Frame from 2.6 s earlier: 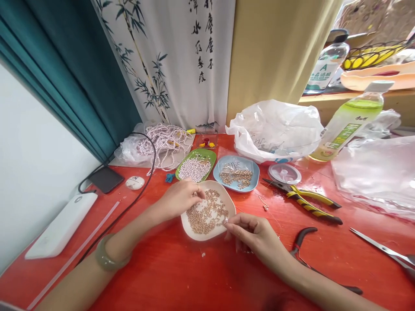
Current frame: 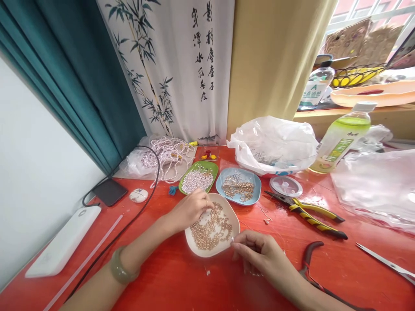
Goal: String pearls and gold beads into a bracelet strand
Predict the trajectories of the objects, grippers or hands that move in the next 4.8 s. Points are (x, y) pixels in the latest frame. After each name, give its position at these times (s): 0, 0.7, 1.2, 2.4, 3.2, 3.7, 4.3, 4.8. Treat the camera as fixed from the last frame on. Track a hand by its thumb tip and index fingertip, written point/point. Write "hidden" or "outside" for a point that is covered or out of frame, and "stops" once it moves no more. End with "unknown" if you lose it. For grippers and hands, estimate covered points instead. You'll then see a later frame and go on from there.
pearl and gold bead strand: (250, 272) (250, 271) (248, 269) stops
left hand: (209, 207)/(215, 210) (233, 193)/(234, 195) (221, 208)/(222, 208) (232, 223)/(230, 222) (235, 221)/(231, 227) (236, 228)/(232, 230) (206, 212)/(209, 215) (215, 205)/(217, 207)

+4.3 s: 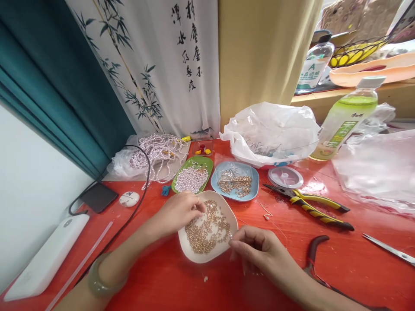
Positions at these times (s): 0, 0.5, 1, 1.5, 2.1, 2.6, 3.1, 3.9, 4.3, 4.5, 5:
left hand: (200, 213)/(204, 216) (210, 204)/(212, 206) (212, 208)/(211, 210) (227, 223)/(225, 220) (228, 233)/(229, 228) (225, 233)/(228, 231) (221, 232)/(226, 237) (213, 222)/(215, 224) (222, 229)/(222, 224) (222, 232)/(224, 230) (225, 234)/(228, 230)
right hand: (228, 241)/(235, 253) (228, 243)/(233, 253) (228, 243)/(234, 253) (231, 241)/(238, 253) (231, 242)/(237, 253) (228, 243)/(231, 249) (228, 241)/(228, 246) (238, 250)/(237, 249) stops

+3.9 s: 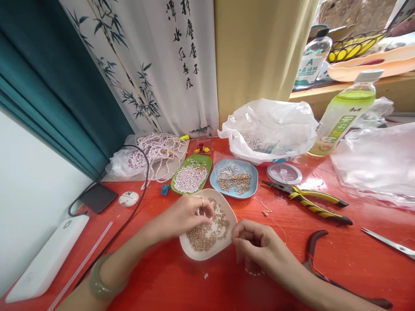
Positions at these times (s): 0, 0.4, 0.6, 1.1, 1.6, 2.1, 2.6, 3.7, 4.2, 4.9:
pearl and gold bead strand: (252, 273) (252, 272) (252, 271) (252, 272) (251, 270) (250, 270) (247, 267) (251, 256) (246, 264) (245, 265)
left hand: (212, 220)/(215, 221) (222, 226)/(222, 221) (222, 230)/(223, 227) (225, 231)/(227, 227) (227, 236)/(231, 235) (227, 233)/(226, 233) (227, 228)/(227, 230) (212, 236)/(215, 241) (224, 221)/(225, 224) (226, 224)/(227, 225)
right hand: (238, 246)/(237, 246) (239, 245)/(236, 244) (239, 244)/(236, 244) (239, 246)/(237, 245) (234, 242)/(234, 246) (232, 234)/(229, 243) (230, 240)/(232, 248) (235, 222)/(239, 237) (232, 240)/(239, 251) (234, 245)/(237, 252)

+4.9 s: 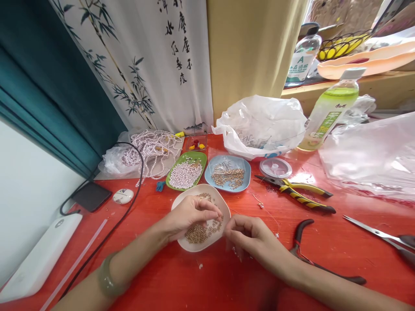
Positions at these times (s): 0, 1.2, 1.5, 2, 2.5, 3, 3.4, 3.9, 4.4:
left hand: (220, 216)/(221, 217) (195, 199)/(199, 201) (202, 198)/(205, 201) (203, 199)/(204, 203) (219, 213)/(220, 212) (221, 218)/(221, 216) (222, 220)/(221, 221) (217, 217)/(220, 216) (207, 224)/(208, 228)
right hand: (227, 235)/(230, 241) (222, 227)/(227, 239) (222, 228)/(226, 240) (223, 229)/(228, 239) (226, 230)/(230, 239) (225, 230)/(229, 240) (224, 229)/(226, 236) (224, 226)/(229, 236) (224, 224)/(230, 235)

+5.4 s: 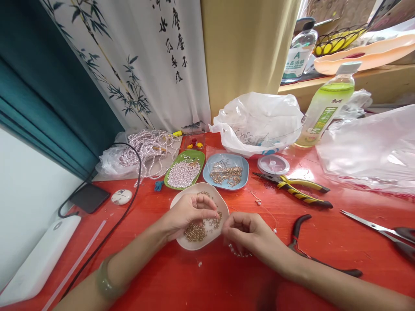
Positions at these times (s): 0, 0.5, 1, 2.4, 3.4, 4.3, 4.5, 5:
pearl and gold bead strand: (237, 253) (236, 254) (236, 253) (274, 236) (232, 189) (223, 184) stops
left hand: (219, 215)/(214, 210) (218, 215)/(212, 206) (220, 218)/(213, 206) (262, 221)/(264, 220) (218, 161)/(225, 160) (203, 157)/(207, 155) stops
right hand: (225, 231)/(227, 239) (226, 233)/(228, 240) (223, 230)/(226, 238) (273, 179)/(279, 196) (246, 194)/(234, 208) (243, 205)/(227, 214) (244, 204)/(230, 213) (246, 203)/(250, 216)

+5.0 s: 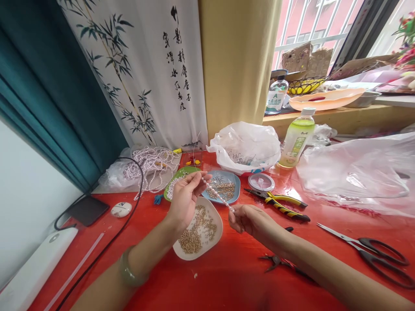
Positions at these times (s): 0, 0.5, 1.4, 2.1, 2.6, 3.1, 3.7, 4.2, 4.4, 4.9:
pearl and gold bead strand: (218, 194) (220, 193) (222, 195) (223, 198) (223, 198) (225, 200) (225, 202) (228, 205) stops
left hand: (201, 174)/(204, 173) (202, 175)/(206, 174) (208, 177)/(211, 178) (211, 181)/(214, 182) (212, 182)/(216, 184) (215, 184)/(218, 187) (219, 188)/(222, 193) (222, 191)/(225, 196) (223, 192)/(226, 197) (224, 193)/(228, 198)

